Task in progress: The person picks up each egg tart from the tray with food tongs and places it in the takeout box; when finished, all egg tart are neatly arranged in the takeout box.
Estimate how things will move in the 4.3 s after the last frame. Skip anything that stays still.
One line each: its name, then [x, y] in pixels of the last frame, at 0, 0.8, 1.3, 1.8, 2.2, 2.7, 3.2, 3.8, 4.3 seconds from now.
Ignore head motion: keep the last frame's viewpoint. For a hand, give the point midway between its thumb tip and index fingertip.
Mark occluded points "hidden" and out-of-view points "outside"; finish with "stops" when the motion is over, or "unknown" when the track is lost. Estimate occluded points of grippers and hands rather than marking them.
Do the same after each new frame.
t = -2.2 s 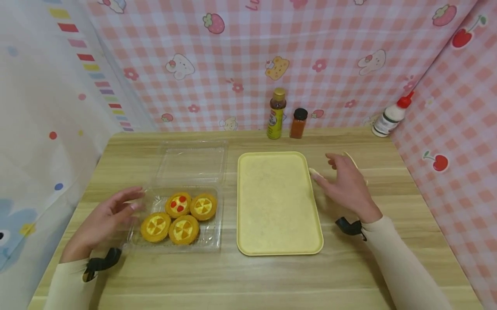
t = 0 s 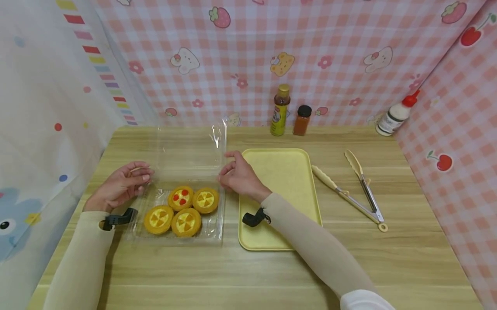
clear plastic hinged takeout box: [185, 185] [182, 184] [181, 187] [177, 198] [177, 202] [177, 203] [178, 203] [180, 202] [179, 199]
left hand: [152, 171] [146, 166] [147, 167] [147, 172] [141, 177] [137, 198] [134, 213] [136, 215] [138, 211]
right hand: [221, 166] [222, 159] [222, 161] [221, 168] [222, 176] [224, 190] [220, 212] [219, 220] [219, 216]

